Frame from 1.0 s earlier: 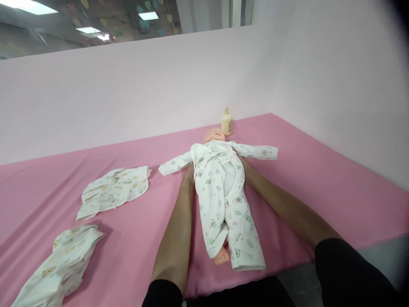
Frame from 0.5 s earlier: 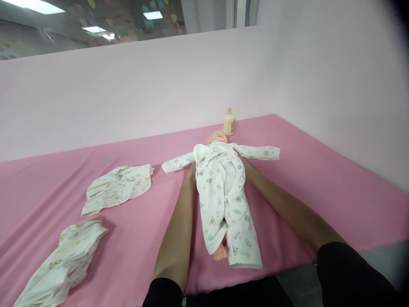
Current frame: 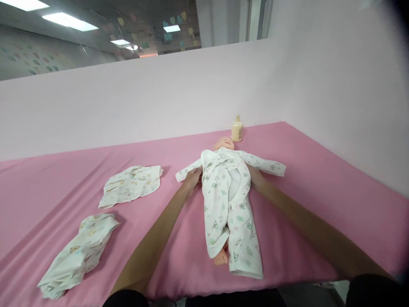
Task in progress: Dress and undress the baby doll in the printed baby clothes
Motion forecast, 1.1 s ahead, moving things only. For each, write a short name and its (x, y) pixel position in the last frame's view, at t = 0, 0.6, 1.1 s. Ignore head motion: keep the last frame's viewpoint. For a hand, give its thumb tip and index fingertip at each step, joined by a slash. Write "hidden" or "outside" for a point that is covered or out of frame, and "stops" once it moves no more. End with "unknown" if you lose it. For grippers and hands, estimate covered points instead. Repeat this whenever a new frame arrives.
left hand: (206, 167)/(206, 170) (206, 161)/(208, 169) (200, 160)/(203, 166)
right hand: (242, 162)/(236, 164) (212, 174)/(208, 170) (211, 165)/(211, 165)

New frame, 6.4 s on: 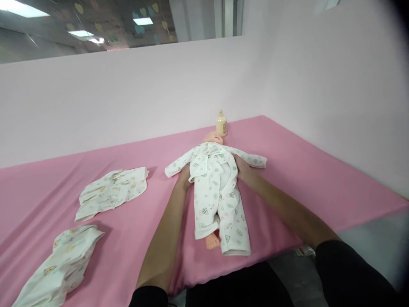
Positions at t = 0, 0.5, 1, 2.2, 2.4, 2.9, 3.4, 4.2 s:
left hand: (200, 158)/(203, 161) (192, 161)/(195, 165) (208, 151)/(206, 141) (228, 155)/(226, 156) (224, 156)/(224, 156) (223, 159)/(223, 158) (224, 153)/(226, 154) (223, 152)/(222, 154)
right hand: (227, 154)/(223, 155) (227, 149)/(222, 152) (224, 147)/(217, 150) (225, 146)/(219, 149) stops

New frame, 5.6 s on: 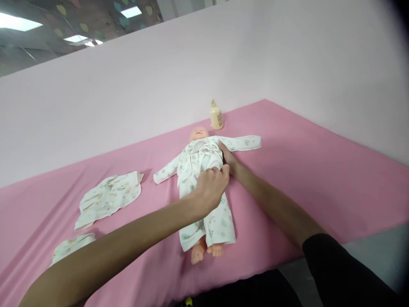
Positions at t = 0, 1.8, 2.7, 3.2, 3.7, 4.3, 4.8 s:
left hand: (211, 190)/(221, 174) (210, 148)/(207, 154) (209, 146)/(208, 148) (219, 148)/(213, 145) (227, 167)/(220, 166) (226, 170)/(222, 173) (226, 175)/(227, 171)

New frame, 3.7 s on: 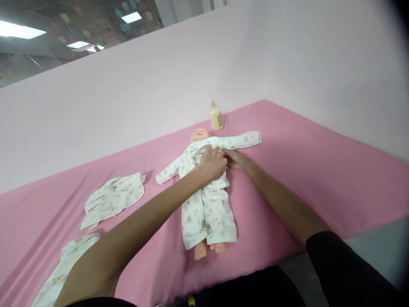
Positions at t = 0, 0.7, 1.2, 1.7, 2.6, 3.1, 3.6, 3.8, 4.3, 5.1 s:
white printed baby pants: (207, 202) (207, 202) (208, 202) (209, 201) (209, 202) (209, 211) stops
white printed long-sleeved baby shirt: (202, 148) (202, 148) (202, 148) (202, 148) (202, 148) (202, 156) (198, 154) (197, 156) (198, 158) (198, 161)
left hand: (227, 167)/(221, 166) (226, 170)/(223, 173) (227, 175)/(228, 171) (231, 174)/(235, 175) (196, 167)/(194, 159) (190, 173)/(190, 169) (180, 168)/(183, 170) (181, 171)/(185, 174) (190, 174)/(191, 175) (197, 182)/(200, 184)

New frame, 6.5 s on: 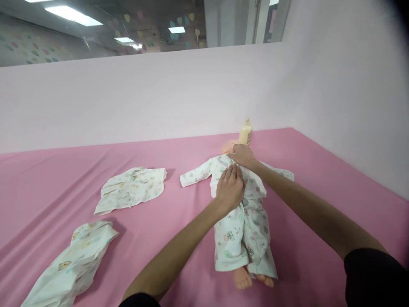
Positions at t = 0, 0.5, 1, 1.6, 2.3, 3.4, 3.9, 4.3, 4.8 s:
left hand: (245, 180)/(239, 168) (245, 183)/(240, 169) (247, 183)/(240, 169) (245, 184)/(241, 169) (234, 153)/(233, 156) (229, 153)/(229, 156) (227, 153)/(227, 154) (225, 158)/(225, 153) (234, 160)/(236, 163)

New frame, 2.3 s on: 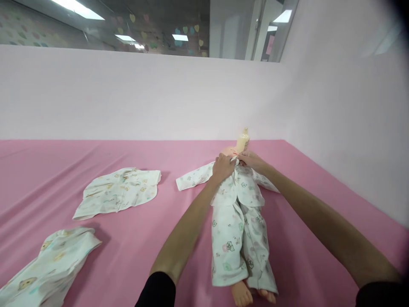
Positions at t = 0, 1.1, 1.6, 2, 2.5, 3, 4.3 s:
left hand: (234, 160)/(233, 162) (229, 159)/(229, 162) (227, 159)/(227, 160) (225, 164)/(225, 159) (235, 167)/(236, 169) (236, 167)/(234, 170) (231, 167)/(234, 167)
right hand: (237, 158)/(240, 162) (244, 161)/(244, 164) (233, 167)/(238, 168) (239, 169)/(239, 172) (239, 167)/(242, 169) (241, 168)/(242, 170) (241, 180)/(238, 183)

